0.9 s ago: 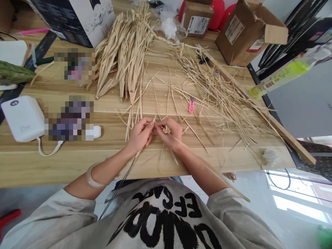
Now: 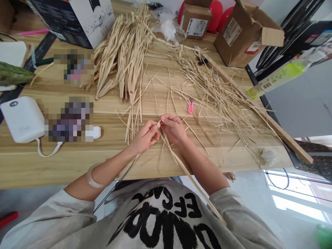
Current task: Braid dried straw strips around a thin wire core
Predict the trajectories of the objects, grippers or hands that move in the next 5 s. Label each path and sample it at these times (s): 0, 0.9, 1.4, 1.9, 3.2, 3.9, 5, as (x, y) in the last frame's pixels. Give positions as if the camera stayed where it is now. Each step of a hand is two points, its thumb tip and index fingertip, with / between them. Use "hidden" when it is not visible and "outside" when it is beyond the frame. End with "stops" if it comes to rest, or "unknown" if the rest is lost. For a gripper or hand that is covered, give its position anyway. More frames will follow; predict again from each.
straw-wrapped wire core: (149, 134) (147, 134) (148, 134) (148, 134) (146, 134) (147, 134) (143, 131)
long dried straw strip: (184, 168) (160, 169) (161, 166) (187, 110) (174, 113) (165, 124) (165, 129)
left hand: (159, 125)/(158, 129) (158, 121)/(154, 127) (160, 122)/(154, 127) (160, 123)/(155, 128) (158, 122)/(153, 128) (160, 123)/(153, 129) (155, 118)/(148, 126)
right hand: (162, 118)/(161, 119) (154, 131)/(155, 127) (154, 133)/(154, 133) (161, 119)/(166, 116) (176, 111)/(176, 111) (159, 128)/(158, 124) (158, 126)/(158, 120)

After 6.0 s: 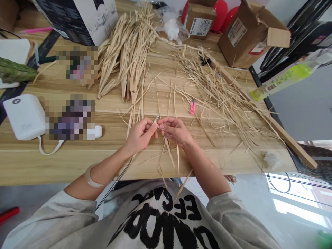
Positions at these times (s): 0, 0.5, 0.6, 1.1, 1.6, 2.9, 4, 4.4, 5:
straw-wrapped wire core: (149, 133) (149, 133) (149, 133) (138, 135) (138, 133) (137, 138) (149, 141) (156, 139) (156, 138)
long dried straw strip: (177, 147) (178, 149) (176, 149) (167, 138) (162, 129) (160, 133) (171, 142) (178, 145) (179, 149)
left hand: (159, 124)/(154, 130) (160, 124)/(154, 129) (161, 124)/(154, 129) (154, 118)/(148, 124) (150, 113)/(141, 120) (153, 118)/(143, 124) (151, 123)/(147, 128) (71, 125)/(42, 95) (81, 124)/(37, 96)
right hand: (158, 126)/(157, 124) (158, 127)/(158, 125) (157, 127)/(158, 126) (173, 124)/(176, 118) (169, 189)/(171, 192) unknown

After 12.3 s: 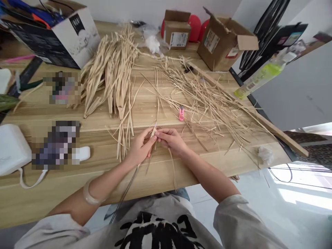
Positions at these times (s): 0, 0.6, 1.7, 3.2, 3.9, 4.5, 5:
straw-wrapped wire core: (148, 144) (146, 147) (136, 148) (145, 150) (143, 148) (142, 147) (140, 149)
long dried straw strip: (171, 158) (166, 165) (161, 151) (157, 141) (156, 142) (158, 144) (155, 150)
left hand: (157, 135)/(157, 128) (155, 140)/(154, 140) (146, 135)/(143, 141) (154, 146)/(149, 150) (153, 145)/(148, 148) (149, 143)/(147, 139) (147, 141)/(147, 137)
right hand: (154, 132)/(155, 135) (152, 137)/(156, 140) (148, 142)/(153, 146) (151, 141)/(153, 144) (152, 141)/(151, 141) (150, 142)/(148, 144) (150, 150)/(156, 154)

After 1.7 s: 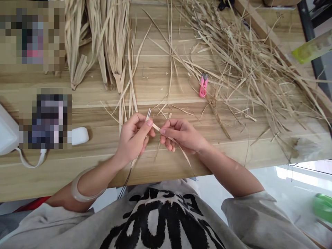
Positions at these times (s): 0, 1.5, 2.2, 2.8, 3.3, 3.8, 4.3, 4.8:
straw-wrapped wire core: (141, 135) (153, 136) (151, 135) (149, 134) stops
long dried straw strip: (175, 142) (169, 126) (168, 128) (170, 130) (166, 139) (171, 150) (172, 151) (173, 153)
left hand: (154, 118)/(150, 125) (164, 133)/(158, 136) (163, 130)/(157, 133) (159, 128)/(155, 122) (155, 125)/(155, 120) (156, 126)/(155, 125) stops
right hand: (158, 130)/(163, 133) (161, 126)/(163, 129) (162, 126)/(161, 126) (160, 128)/(157, 130) (159, 138)/(167, 143) (160, 139)/(171, 145) (159, 143)/(174, 149) (159, 145)/(175, 150)

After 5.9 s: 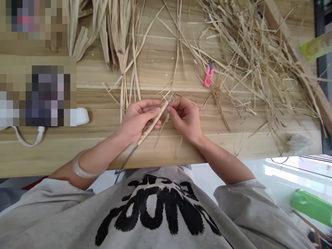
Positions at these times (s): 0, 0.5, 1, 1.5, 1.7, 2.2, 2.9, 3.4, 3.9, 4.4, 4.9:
straw-wrapped wire core: (153, 124) (153, 123) (172, 112) (178, 110) (179, 109) (178, 112) (166, 113) (162, 114) (159, 117) stops
long dried straw strip: (174, 124) (175, 135) (189, 120) (189, 120) (189, 120) (190, 122) (184, 128) (181, 133) (179, 134) stops
left hand: (163, 110)/(162, 104) (163, 109)/(163, 106) (170, 117)/(175, 124) (176, 121)/(175, 125) (176, 122)/(176, 126) (177, 120)/(179, 125) (173, 114)/(169, 118) (169, 106)/(161, 125) unknown
right hand: (163, 106)/(169, 110) (166, 103)/(169, 110) (198, 83)/(192, 86) (205, 88)/(199, 85) (206, 89)/(201, 85) (201, 81)/(201, 93) (183, 92)/(181, 99) (171, 102)/(171, 106) (168, 104)/(167, 109) (169, 104)/(167, 107) (170, 106)/(169, 111)

